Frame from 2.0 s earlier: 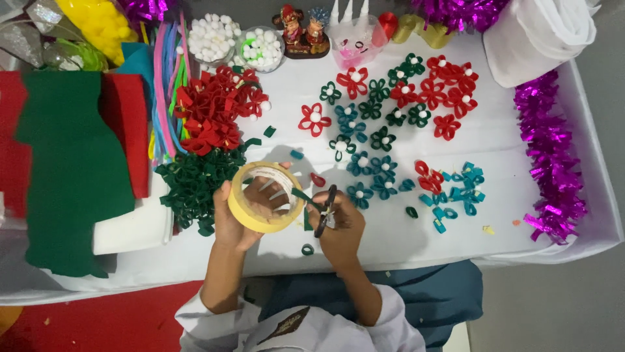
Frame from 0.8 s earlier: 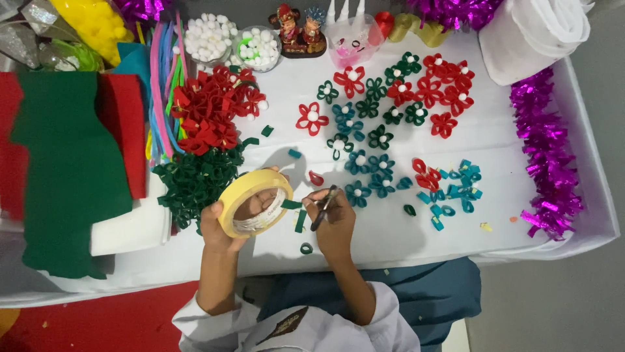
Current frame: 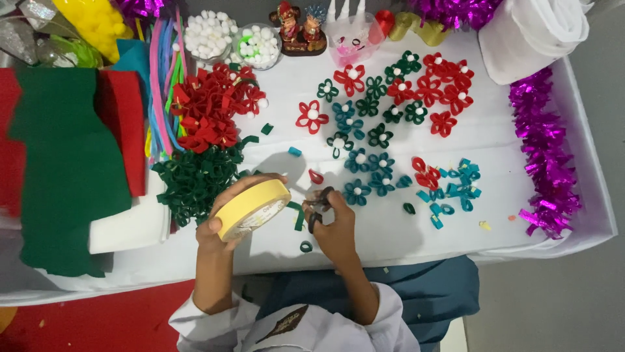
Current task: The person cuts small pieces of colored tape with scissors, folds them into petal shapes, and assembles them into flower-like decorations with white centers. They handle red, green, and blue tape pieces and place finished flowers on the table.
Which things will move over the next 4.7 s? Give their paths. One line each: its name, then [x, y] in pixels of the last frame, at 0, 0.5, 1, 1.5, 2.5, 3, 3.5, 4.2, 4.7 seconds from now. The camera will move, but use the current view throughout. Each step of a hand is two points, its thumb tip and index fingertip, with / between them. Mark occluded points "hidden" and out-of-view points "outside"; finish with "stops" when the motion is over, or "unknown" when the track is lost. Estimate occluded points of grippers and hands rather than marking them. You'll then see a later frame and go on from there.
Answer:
yellow tape roll: [253, 209] [280, 225] [298, 220] [321, 200] [301, 201] [304, 186] [305, 192] [289, 186] [274, 196]
black-handled scissors: [318, 207] [363, 216] [393, 210] [395, 192] [338, 134] [341, 155] [344, 154] [350, 176] [415, 275]
small yellow tape piece: hidden hidden hidden hidden [337, 196] [345, 179] [346, 186] [357, 192] [370, 218]
left hand: [218, 240]/[269, 177] [250, 254]/[293, 198] [282, 247]/[320, 194] [305, 230]/[348, 172] [288, 243]/[332, 177] [293, 222]/[337, 157] [295, 227]/[341, 166] [293, 219]/[301, 159] [290, 226]/[277, 175]
right hand: [307, 204]/[311, 197] [315, 218]/[320, 200] [331, 213]/[333, 200] [349, 190]/[355, 192] [340, 195]/[342, 196] [327, 234]/[335, 226] [322, 233]/[343, 236] [341, 230]/[347, 250] [398, 262]/[380, 301]

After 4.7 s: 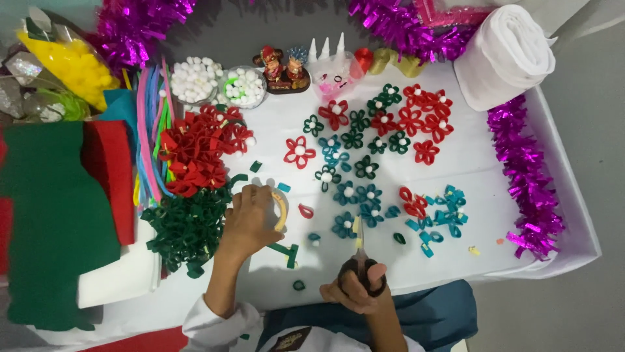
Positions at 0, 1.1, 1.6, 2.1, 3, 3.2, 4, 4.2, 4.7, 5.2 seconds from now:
black-handled scissors: [360, 258] [368, 269] [372, 252] [348, 268] stops
green felt strip: [292, 256] [292, 256] [292, 256] [292, 256] [310, 233] [331, 222] [317, 233] [320, 228] [315, 236] [338, 220]
green felt strip: [279, 248] [279, 248] [279, 248] [287, 234] [307, 235] [325, 229] [303, 241] [288, 229] [266, 207] [266, 207]
small yellow tape piece: [356, 225] [308, 218] [300, 212] [294, 209] [284, 227] [287, 229] [301, 238] [289, 228] [295, 234] [301, 241]
left hand: [283, 238]/[268, 189] [305, 214]/[307, 210] [300, 236]/[302, 208] [294, 221]/[290, 204] [277, 216]/[280, 211] [292, 221]/[294, 219] [297, 236]/[300, 234] [279, 225]/[283, 224] [309, 247]/[310, 247] [290, 253]/[293, 253]
right hand: [384, 266]/[369, 305] [357, 275]/[359, 260] [360, 241]/[370, 247] [342, 251]/[339, 255] [317, 232]/[315, 225] [336, 223]/[337, 210] [329, 227]/[328, 223] [337, 222]/[338, 218] [329, 229]/[324, 226] [357, 215]/[352, 214]

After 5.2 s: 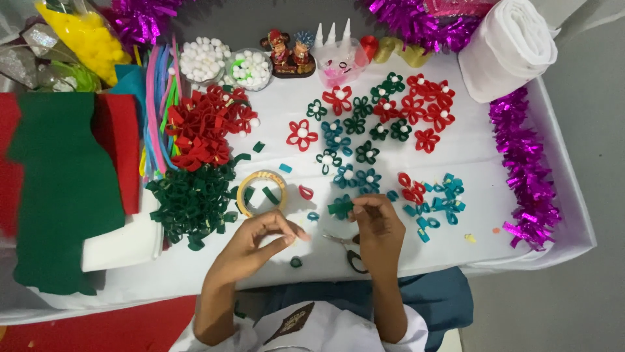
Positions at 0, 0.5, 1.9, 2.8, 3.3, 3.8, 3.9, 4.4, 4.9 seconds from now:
green felt strip: [341, 207] [328, 211] [319, 227] [308, 232] [304, 234] [303, 232] [303, 231] [308, 233] [324, 234]
small yellow tape piece: [303, 229] [310, 236] [295, 215] [304, 219] [291, 213] [303, 215] [304, 215] [284, 202] [302, 216]
left hand: [292, 240]/[295, 240] [311, 229]/[313, 230] [291, 212]/[292, 208] [304, 210]/[307, 210] [287, 206]/[290, 205] [300, 209]/[302, 209] [302, 209]/[304, 210] [277, 196]/[281, 194] [298, 210]/[303, 207]
right hand: [360, 205]/[355, 204] [347, 208]/[342, 207] [318, 222]/[311, 215] [305, 222]/[304, 218] [302, 224]/[299, 207] [301, 222]/[300, 217] [302, 220]/[301, 219] [305, 223]/[299, 224] [319, 223]/[314, 214]

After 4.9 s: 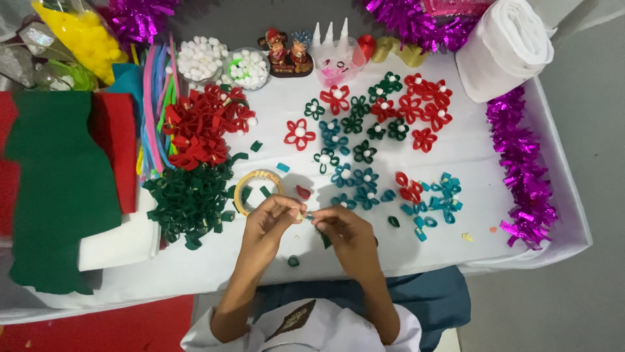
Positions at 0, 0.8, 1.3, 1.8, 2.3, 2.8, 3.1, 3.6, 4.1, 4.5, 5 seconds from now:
green felt strip: [321, 233] [323, 204] [318, 208] [320, 217] [327, 219] [324, 219] [323, 219] [325, 218] [328, 219] [325, 216] [317, 211]
small yellow tape piece: [300, 215] [298, 186] [298, 189] [312, 199] [340, 210] [333, 220] [333, 220] [340, 220] [338, 219] [338, 221] [331, 214]
left hand: [296, 209]/[300, 206] [323, 223]/[296, 180] [322, 215]/[295, 185] [328, 222]/[311, 193] [328, 223]/[326, 207] [326, 219]/[326, 210] [328, 222]/[327, 214] [328, 222]/[327, 212] [334, 226]/[332, 213] [331, 220]/[329, 210] [324, 215]/[322, 207]
right hand: [316, 221]/[312, 213] [328, 207]/[340, 203] [327, 204]/[330, 206] [325, 203]/[324, 193] [347, 208]/[342, 210] [333, 225]/[337, 224] [333, 222]/[339, 225] [344, 222]/[345, 225] [338, 222]/[341, 223] [357, 212]/[357, 208] [352, 259]/[364, 236]

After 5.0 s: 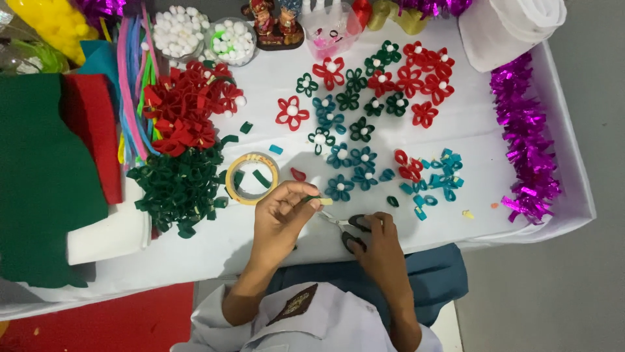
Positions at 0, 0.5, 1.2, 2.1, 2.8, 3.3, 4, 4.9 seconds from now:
black-handled scissors: [347, 226] [362, 239] [340, 242] [350, 247] [345, 233] stops
green felt strip: [311, 198] [310, 201] [315, 205] [310, 202] [308, 201] [310, 199] [332, 212] [334, 216]
left hand: [319, 203]/[317, 194] [317, 202]/[315, 196] [319, 207]/[318, 204] [317, 206]/[318, 200] [317, 205]/[314, 198] [317, 204]/[312, 195] [334, 216]/[332, 208] [331, 221]/[331, 215]
right hand: [351, 244]/[362, 220] [345, 262]/[362, 230] [321, 259]/[344, 253] [349, 261]/[347, 263] [351, 244]/[352, 224] [360, 256]/[356, 227] [347, 221]/[349, 216] [342, 219]/[347, 216]

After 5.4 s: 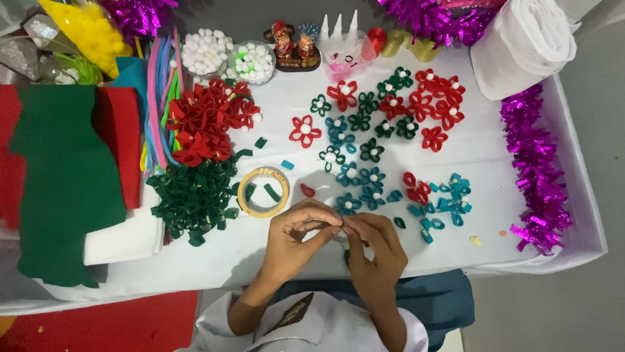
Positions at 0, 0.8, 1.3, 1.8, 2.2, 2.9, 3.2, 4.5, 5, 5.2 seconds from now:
green felt strip: [342, 225] [340, 221] [347, 217] [371, 214] [417, 212] [409, 218] stops
green felt strip: [244, 154] [244, 154] [244, 154] [244, 154] [244, 154] [244, 154] [244, 154] [257, 156] [286, 176] [291, 176]
left hand: [338, 228]/[340, 222] [334, 222]/[332, 216] [328, 220]/[329, 199] [319, 216]/[331, 204] [307, 209]/[319, 201] [313, 210]/[325, 202] [258, 180]/[260, 170] [253, 153]/[256, 146] [284, 171]/[291, 165] [287, 178]/[291, 170]
right hand: [351, 225]/[346, 220] [348, 225]/[348, 220] [355, 224]/[355, 223] [376, 216]/[377, 217] [429, 214]/[425, 214] [425, 222]/[420, 224] [425, 226]/[420, 222] [388, 236]/[381, 235] [390, 235]/[381, 236] [382, 233]/[376, 233]

